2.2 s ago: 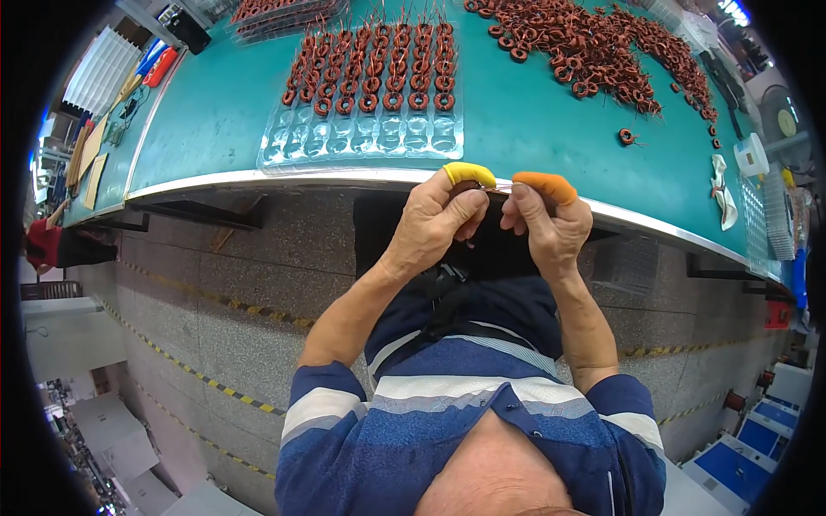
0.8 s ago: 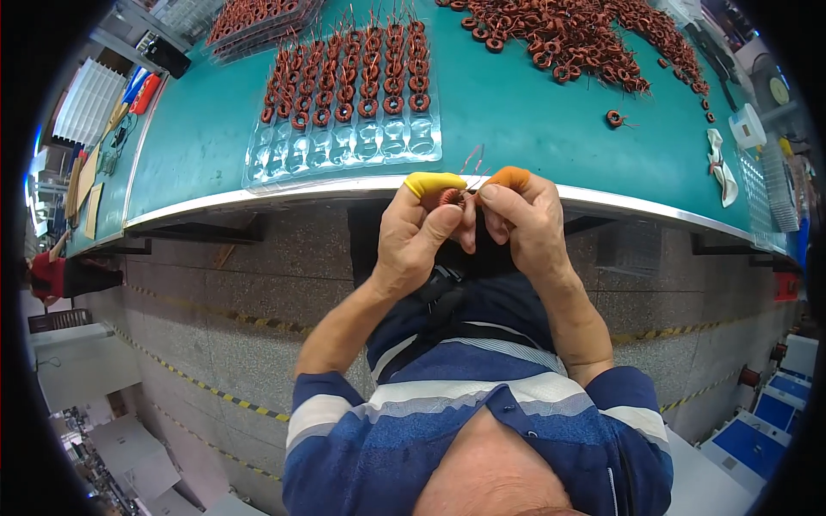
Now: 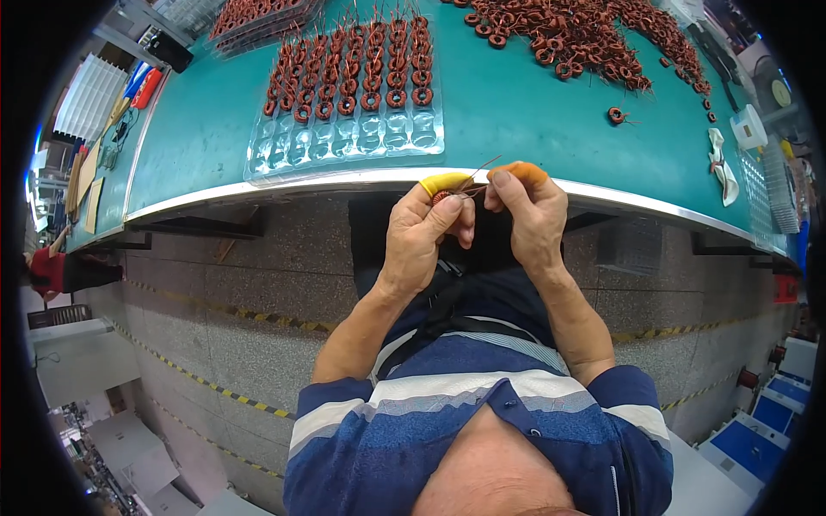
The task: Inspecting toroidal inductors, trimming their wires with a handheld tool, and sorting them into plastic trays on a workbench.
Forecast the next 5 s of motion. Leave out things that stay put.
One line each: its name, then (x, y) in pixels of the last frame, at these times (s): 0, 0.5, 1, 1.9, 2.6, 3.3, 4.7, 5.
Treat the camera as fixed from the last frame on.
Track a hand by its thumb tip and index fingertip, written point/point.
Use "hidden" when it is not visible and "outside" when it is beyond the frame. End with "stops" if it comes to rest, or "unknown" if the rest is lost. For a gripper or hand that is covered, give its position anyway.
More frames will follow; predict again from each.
copper-wound toroidal inductor: (445, 200) (307, 154) (287, 119) stops
copper-wound toroidal inductor: (616, 115) (616, 115) (613, 123) (492, 158) (506, 162) (502, 170) (469, 182) (460, 166)
left hand: (457, 195)/(470, 183) (313, 141)/(318, 134) (284, 111)/(280, 109) (486, 165)/(493, 151) (475, 151)/(477, 150) (503, 176)/(506, 156) (475, 176)/(494, 176) (472, 165)/(485, 158)
right hand: (501, 173)/(489, 174) (601, 119)/(615, 101) (610, 125)/(617, 111) (518, 149)/(509, 143) (511, 158)/(506, 155) (528, 161)/(507, 166) (514, 166)/(516, 152) (528, 163)/(523, 159)

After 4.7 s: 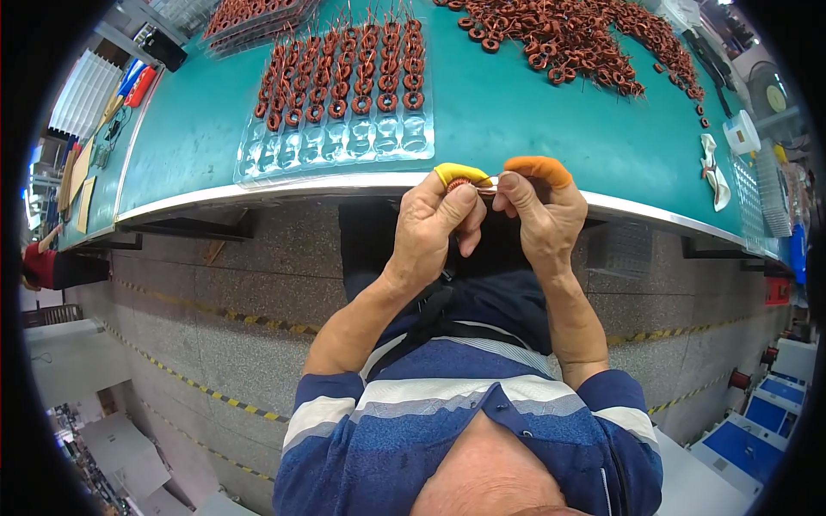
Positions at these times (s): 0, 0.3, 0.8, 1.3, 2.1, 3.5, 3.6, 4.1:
copper-wound toroidal inductor: (460, 188) (451, 172) (461, 201) (449, 211) (427, 218) (352, 176) (375, 175) (385, 196)
left hand: (465, 181)/(484, 181) (463, 170)/(476, 164) (459, 224)/(469, 193) (438, 230)/(436, 210) (411, 236)/(406, 221) (372, 211)/(345, 174) (391, 205)/(359, 164) (384, 221)/(384, 173)
right hand: (505, 172)/(507, 157) (519, 169)/(514, 164) (491, 187)/(475, 198) (465, 192)/(458, 206) (436, 197)/(434, 209) (424, 188)/(425, 198) (436, 188)/(431, 193) (418, 170)/(411, 178)

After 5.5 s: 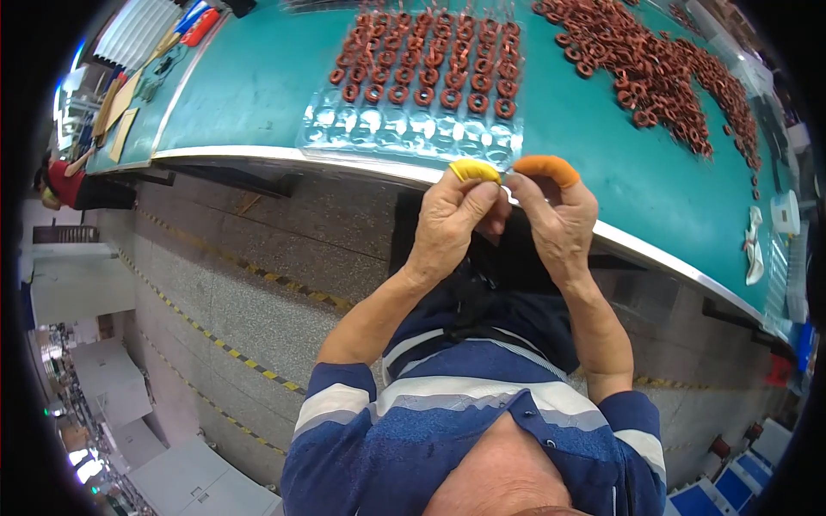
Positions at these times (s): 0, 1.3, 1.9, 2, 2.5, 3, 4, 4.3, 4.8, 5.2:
copper-wound toroidal inductor: (485, 188) (329, 93) stops
copper-wound toroidal inductor: hidden (679, 123) (610, 125) (597, 127) (572, 146) (548, 145) (504, 165) (507, 179) (516, 157) (537, 186)
copper-wound toroidal inductor: hidden hidden (624, 97) (624, 96) (657, 158) stops
left hand: (490, 183)/(499, 179) (458, 107)/(460, 88) (616, 151)/(609, 115) (610, 144)/(603, 120) (585, 165)/(587, 133) (569, 152)/(568, 145) (521, 157)/(530, 174) (524, 183)/(530, 168) (537, 165)/(534, 146) (535, 212)/(552, 182)
right hand: (513, 181)/(514, 165) (689, 115)/(689, 108) (647, 103)/(647, 89) (632, 110)/(632, 93) (598, 127)/(590, 130) (609, 144)/(599, 146) (562, 150)/(554, 146) (557, 164)/(547, 165) (566, 167)/(553, 169) (583, 178)/(568, 188)

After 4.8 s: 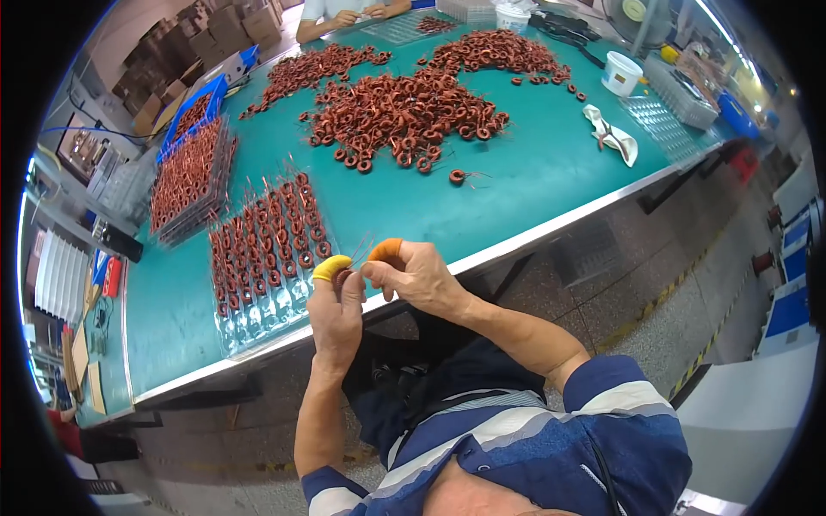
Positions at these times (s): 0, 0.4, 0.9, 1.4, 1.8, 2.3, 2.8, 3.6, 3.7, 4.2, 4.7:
copper-wound toroidal inductor: (343, 279) (369, 286) (372, 288) (370, 292) (377, 292) (283, 314) (225, 318) (224, 325) stops
copper-wound toroidal inductor: (457, 177) (457, 177) (457, 177) (457, 177) (457, 177) (457, 177) (465, 166) (376, 277) (375, 283) (363, 303) (366, 309)
left hand: (356, 275)/(349, 262) (374, 307)/(369, 279) (386, 298)/(365, 278) (373, 294)/(357, 262) (379, 289)/(387, 282) (288, 311)/(286, 300) (221, 314)/(217, 312) (385, 290)/(367, 266) (381, 293)/(367, 272) (366, 305)/(368, 285) (367, 305)/(375, 294)
right hand: (367, 263)/(368, 267) (384, 259)/(384, 272) (381, 275)/(387, 278) (375, 263)/(372, 252) (387, 258)/(382, 255) (431, 187)/(434, 169) (465, 170)/(471, 159) (376, 268)/(396, 289) (372, 275)/(390, 284) (376, 288)/(373, 286) (385, 289)/(384, 278)

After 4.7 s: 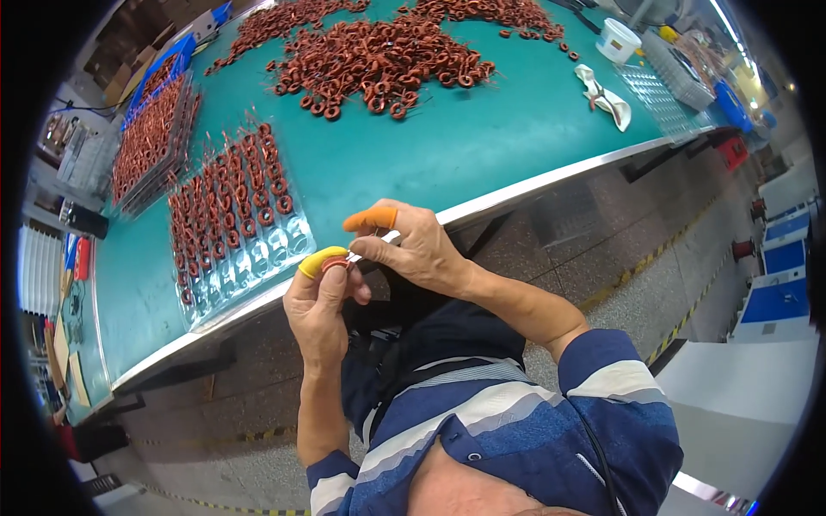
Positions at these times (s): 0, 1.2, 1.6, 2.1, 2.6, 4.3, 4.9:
copper-wound toroidal inductor: (334, 268) (320, 243) (336, 259) (378, 252) (358, 257) (352, 267) (341, 281)
left hand: (335, 265)/(345, 252) (327, 246)/(324, 219) (351, 261)/(341, 237) (365, 258)/(379, 254) (356, 268)/(363, 256) (349, 269)/(348, 236) (352, 273)/(358, 257)
right hand: (356, 246)/(355, 234) (392, 224)/(382, 216) (370, 248)/(373, 242) (392, 219)/(388, 227) (385, 216)/(374, 210) (375, 245)/(371, 223) (365, 266)/(357, 250)

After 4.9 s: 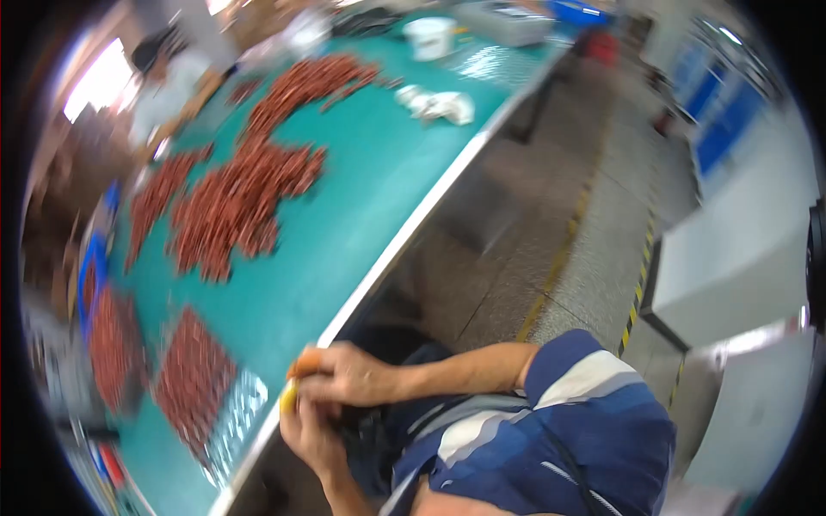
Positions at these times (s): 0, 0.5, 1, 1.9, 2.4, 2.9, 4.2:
copper-wound toroidal inductor: (298, 401) (320, 386) (320, 390) (246, 438) (202, 435) stops
left hand: (304, 390)/(305, 374) (320, 382)/(321, 368) (320, 387)/(317, 378) (248, 426)/(244, 425) (202, 433)/(199, 433) (201, 475)/(174, 465) (266, 353)/(275, 338)
right hand: (306, 383)/(298, 372) (321, 341)/(312, 355) (322, 351)/(316, 342) (323, 341)/(315, 329) (340, 320)/(330, 316) (276, 230)/(266, 207) (273, 303)/(273, 300)

